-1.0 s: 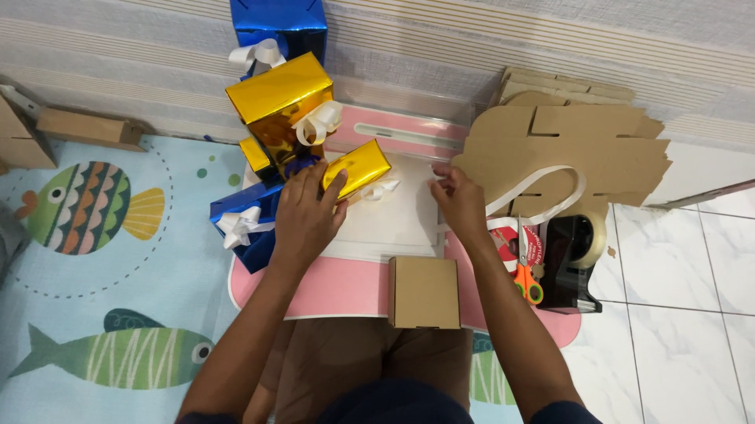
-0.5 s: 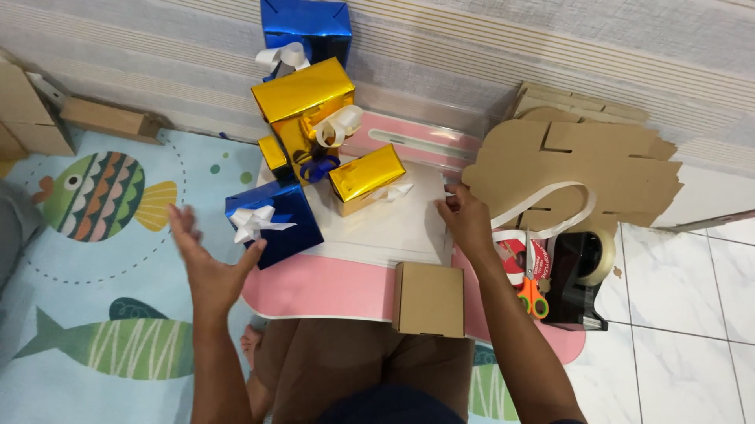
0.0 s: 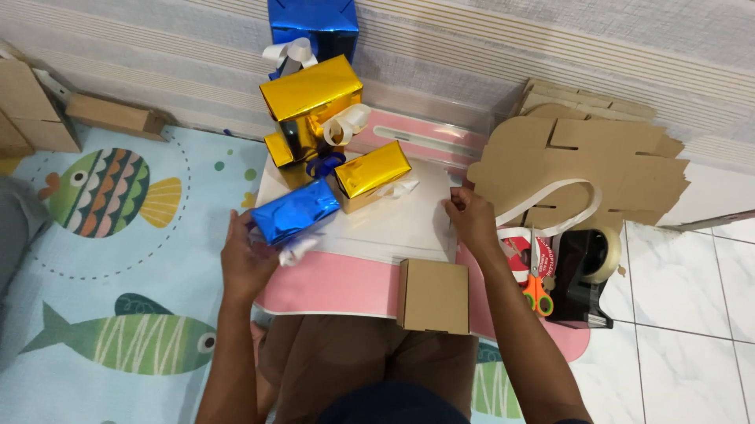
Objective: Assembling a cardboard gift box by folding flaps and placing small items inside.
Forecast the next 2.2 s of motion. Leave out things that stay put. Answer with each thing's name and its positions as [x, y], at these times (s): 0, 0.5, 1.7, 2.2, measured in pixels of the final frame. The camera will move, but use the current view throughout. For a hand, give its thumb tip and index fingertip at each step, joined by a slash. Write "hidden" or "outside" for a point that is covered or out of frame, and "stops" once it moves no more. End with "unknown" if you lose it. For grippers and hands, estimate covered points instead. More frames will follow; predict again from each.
small blue foil gift box with white bow: [294, 216] [311, 202] [272, 210] [272, 210]
left hand: [292, 246]/[256, 215] [341, 247]/[333, 209] [347, 201]/[363, 186] [346, 201]/[363, 185]
right hand: [446, 205]/[445, 195] [446, 209]/[448, 203] [445, 209]/[454, 201] [452, 205]/[463, 198]

